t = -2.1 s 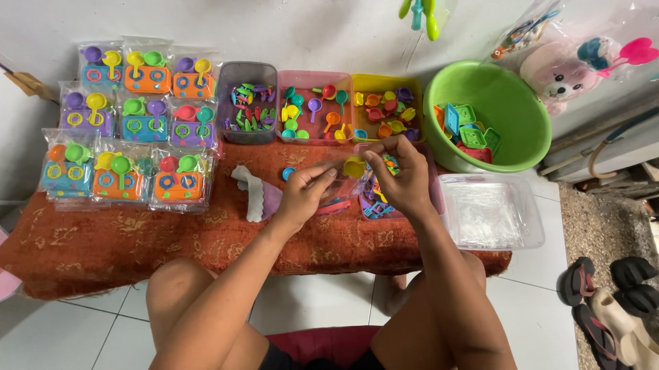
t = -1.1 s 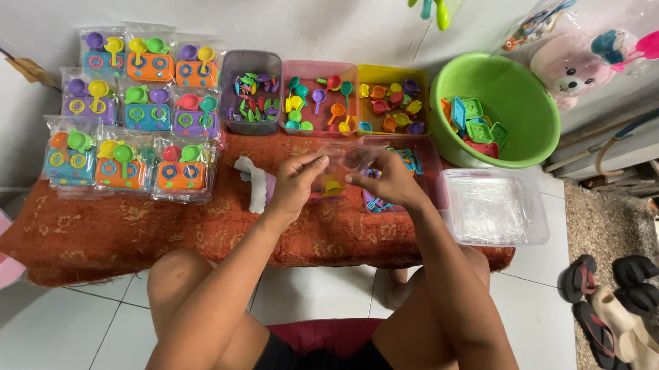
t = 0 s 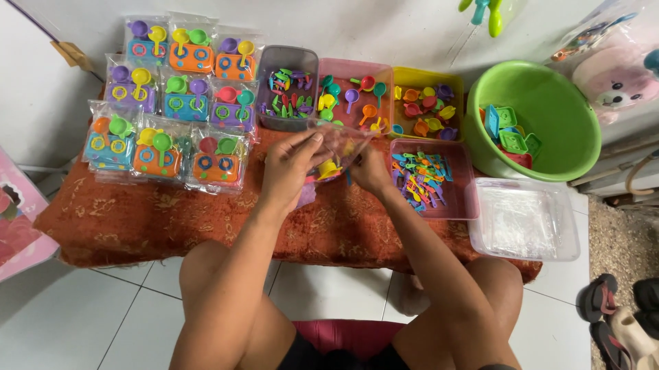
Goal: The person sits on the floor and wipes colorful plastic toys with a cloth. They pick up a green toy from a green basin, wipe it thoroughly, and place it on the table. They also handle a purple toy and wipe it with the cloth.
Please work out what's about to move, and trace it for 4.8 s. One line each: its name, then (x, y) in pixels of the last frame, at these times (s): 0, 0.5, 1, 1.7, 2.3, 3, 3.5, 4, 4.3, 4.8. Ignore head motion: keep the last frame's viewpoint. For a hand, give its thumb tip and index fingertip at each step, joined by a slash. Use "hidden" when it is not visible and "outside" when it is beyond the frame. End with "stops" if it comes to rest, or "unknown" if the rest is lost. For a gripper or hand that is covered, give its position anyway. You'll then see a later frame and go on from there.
clear plastic bag with pink toy stove: (334, 152) (370, 188) (379, 187) (374, 182) (374, 179) (395, 179) (397, 178) (396, 177) (396, 176) (401, 174)
yellow toy pan: (328, 169) (373, 204) (379, 200) (376, 194) (371, 194) (393, 196) (388, 199) (378, 197) stops
blue toy pan: hidden (444, 138) (414, 152) (389, 162) (399, 164) (425, 158) (423, 165) (421, 167) stops
left hand: (324, 137)/(327, 127) (378, 170)/(383, 162) (382, 170)/(389, 161) (374, 160)/(382, 152) (376, 158)/(375, 147) (390, 209)/(390, 189) (396, 213)/(395, 196) (389, 207)/(384, 197) (392, 207)/(384, 198) (395, 199)/(395, 187)
right hand: (346, 161)/(348, 160) (448, 137)/(450, 129) (421, 147)/(423, 143) (380, 165)/(391, 154) (380, 165)/(386, 156) (406, 154)/(417, 145) (410, 150)/(418, 144) (412, 152)/(421, 140) (413, 151)/(423, 146) (421, 150)/(424, 137)

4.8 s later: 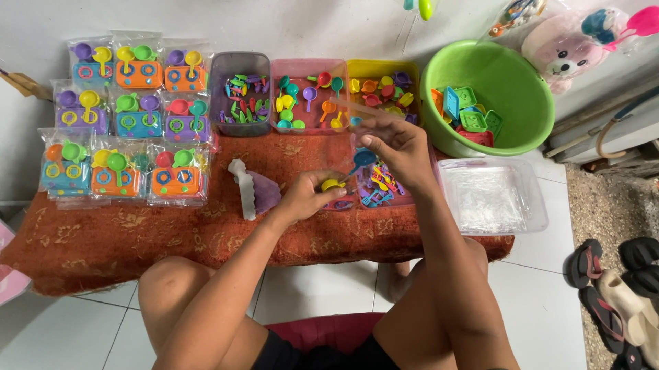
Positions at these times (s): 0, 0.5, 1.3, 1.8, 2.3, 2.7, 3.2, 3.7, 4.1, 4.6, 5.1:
clear plastic bag with pink toy stove: (348, 164) (347, 164) (347, 164) (342, 162) (335, 159) (331, 159) (331, 159) (331, 162) (330, 160) (326, 163) (322, 164)
yellow toy pan: (331, 185) (330, 182) (334, 184) (335, 182) (328, 176) (323, 176) (323, 174) (326, 175) (325, 175) (320, 171) (315, 172)
blue toy pan: (364, 158) (357, 153) (358, 154) (344, 165) (332, 156) (329, 156) (329, 157) (331, 158) (333, 158) (328, 154) (326, 156)
left hand: (348, 190)/(348, 178) (345, 190)/(349, 177) (345, 187)/(350, 171) (341, 185)/(347, 167) (335, 173)/(337, 160) (326, 158)/(333, 155) (321, 150)/(333, 156) (323, 154)/(331, 167) (325, 152)/(331, 168) (316, 147)/(326, 158) (317, 148)/(321, 151)
right hand: (359, 138)/(362, 126) (354, 140)/(355, 136) (353, 138)/(357, 133) (351, 146)/(357, 129) (352, 156)/(352, 140) (348, 159)/(348, 145) (344, 165)/(343, 145) (342, 158)/(343, 143) (347, 155)/(346, 144) (345, 158)/(347, 145) (340, 164)/(339, 146)

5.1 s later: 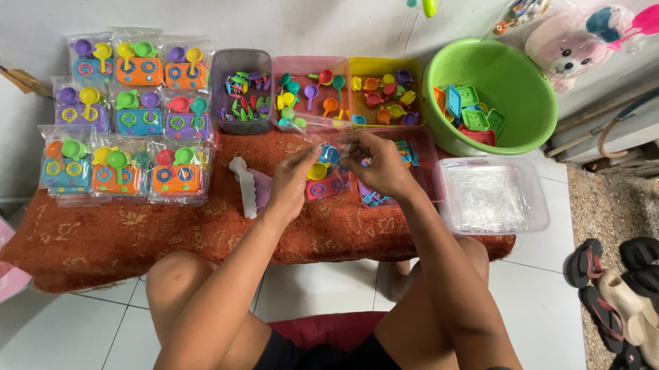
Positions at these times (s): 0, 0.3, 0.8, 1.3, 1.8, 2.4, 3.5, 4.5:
clear plastic bag with pink toy stove: (324, 162) (324, 163) (322, 160) (325, 161) (327, 160) (337, 157) (327, 154) (322, 152)
yellow toy pan: (317, 171) (319, 170) (314, 167) (317, 170) (321, 171) (331, 173) (320, 164) (319, 160)
blue toy pan: (328, 154) (330, 154) (326, 151) (330, 155) (335, 158) (348, 161) (336, 155) (336, 153)
left hand: (319, 146)/(323, 149) (319, 146)/(325, 152) (317, 143)/(320, 149) (319, 146)/(323, 153) (320, 145)/(329, 153) (339, 165)/(340, 158) (320, 150)/(320, 142) (323, 151)/(320, 140)
right hand: (342, 163)/(341, 144) (344, 160)/(342, 140) (343, 158)/(346, 145) (343, 160)/(346, 154) (345, 149)/(346, 144) (342, 152)/(347, 139) (344, 177)/(345, 121) (348, 172)/(340, 132)

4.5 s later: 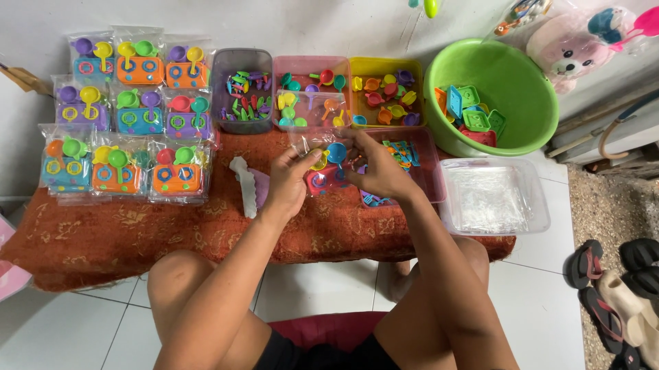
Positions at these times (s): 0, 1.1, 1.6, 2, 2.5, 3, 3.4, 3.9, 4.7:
clear plastic bag with pink toy stove: (322, 152) (329, 142) (326, 140) (324, 140) (323, 146) (332, 169) (344, 167) (316, 155) (169, 75)
yellow toy pan: (319, 160) (322, 158) (319, 157) (315, 156) (313, 155) (322, 169) (336, 165) (299, 154) outside
blue toy pan: (336, 153) (344, 159) (341, 159) (335, 160) (335, 158) (343, 169) (357, 161) (324, 148) (43, 51)
left hand: (323, 151)/(320, 141) (319, 141)/(324, 137) (308, 144)/(308, 136) (302, 140)/(302, 131) (308, 146)/(309, 140) (321, 158)/(315, 152) (339, 174)/(337, 155) (327, 167)/(317, 144) (185, 89)/(160, 67)
right hand: (348, 172)/(340, 133) (354, 138)/(356, 132) (354, 137)/(364, 130) (353, 140)/(357, 134) (347, 143)/(351, 137) (353, 144)/(355, 133) (361, 138)/(370, 109) (330, 168)/(337, 123) (354, 147)/(369, 112)

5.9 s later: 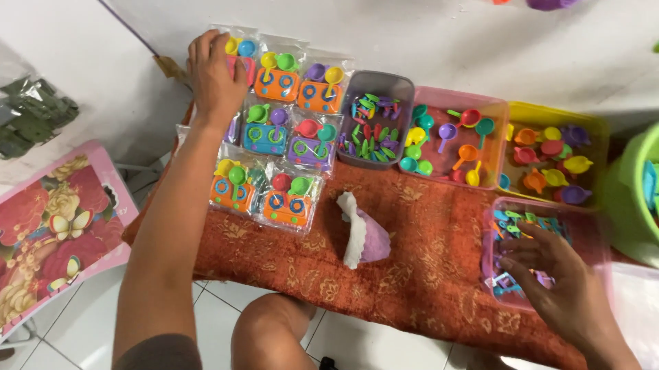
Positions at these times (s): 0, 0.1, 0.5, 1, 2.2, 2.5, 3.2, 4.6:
clear plastic bag with pink toy stove: (239, 60) (268, 89) stops
yellow toy pan: (232, 46) (242, 57) stops
blue toy pan: (247, 48) (263, 60) stops
white and purple cloth: (364, 233) (364, 233) (392, 239) (441, 227) (480, 238) (467, 248) (471, 208) (493, 246)
green toy stove: hidden hidden hidden hidden outside (514, 251) (538, 257) (515, 243)
left hand: (236, 59)/(229, 36) (288, 88)/(289, 68) (375, 232)/(381, 226) (426, 212)/(430, 202) (466, 195)/(480, 189) (441, 200)/(477, 199) (440, 190)/(474, 179) (459, 217)/(492, 204)
right hand: (506, 268)/(518, 226) (521, 263)/(526, 234) (615, 286)/(632, 258) outside outside (498, 267)/(484, 244) (514, 265)/(503, 249) (485, 264)/(488, 240)

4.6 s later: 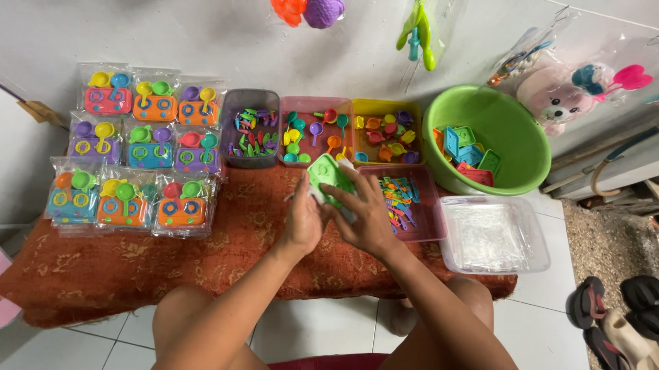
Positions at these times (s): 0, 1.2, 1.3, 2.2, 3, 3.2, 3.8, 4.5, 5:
white and purple cloth: (336, 195) (355, 170) (366, 178) (349, 172) (350, 174) (376, 172) (317, 198) (347, 196) (362, 178)
green toy stove: (329, 179) (343, 180) (345, 187) (337, 180) (326, 176) (321, 181) (323, 179) (326, 177) (346, 193)
left hand: (305, 177)/(333, 168) (360, 204)/(311, 147) (352, 212)/(340, 165) (347, 189)/(325, 157) (328, 166)/(322, 164) (309, 161)/(322, 176) (347, 178)/(347, 176) (341, 177)/(327, 160) (354, 209)/(344, 167)
right hand: (325, 204)/(320, 186) (355, 177)/(365, 184) (358, 178)/(368, 184) (363, 185)/(345, 184) (367, 181)/(346, 177) (404, 155)/(392, 161) (310, 240)/(308, 187) (355, 198)/(340, 202) (369, 181)/(358, 197)

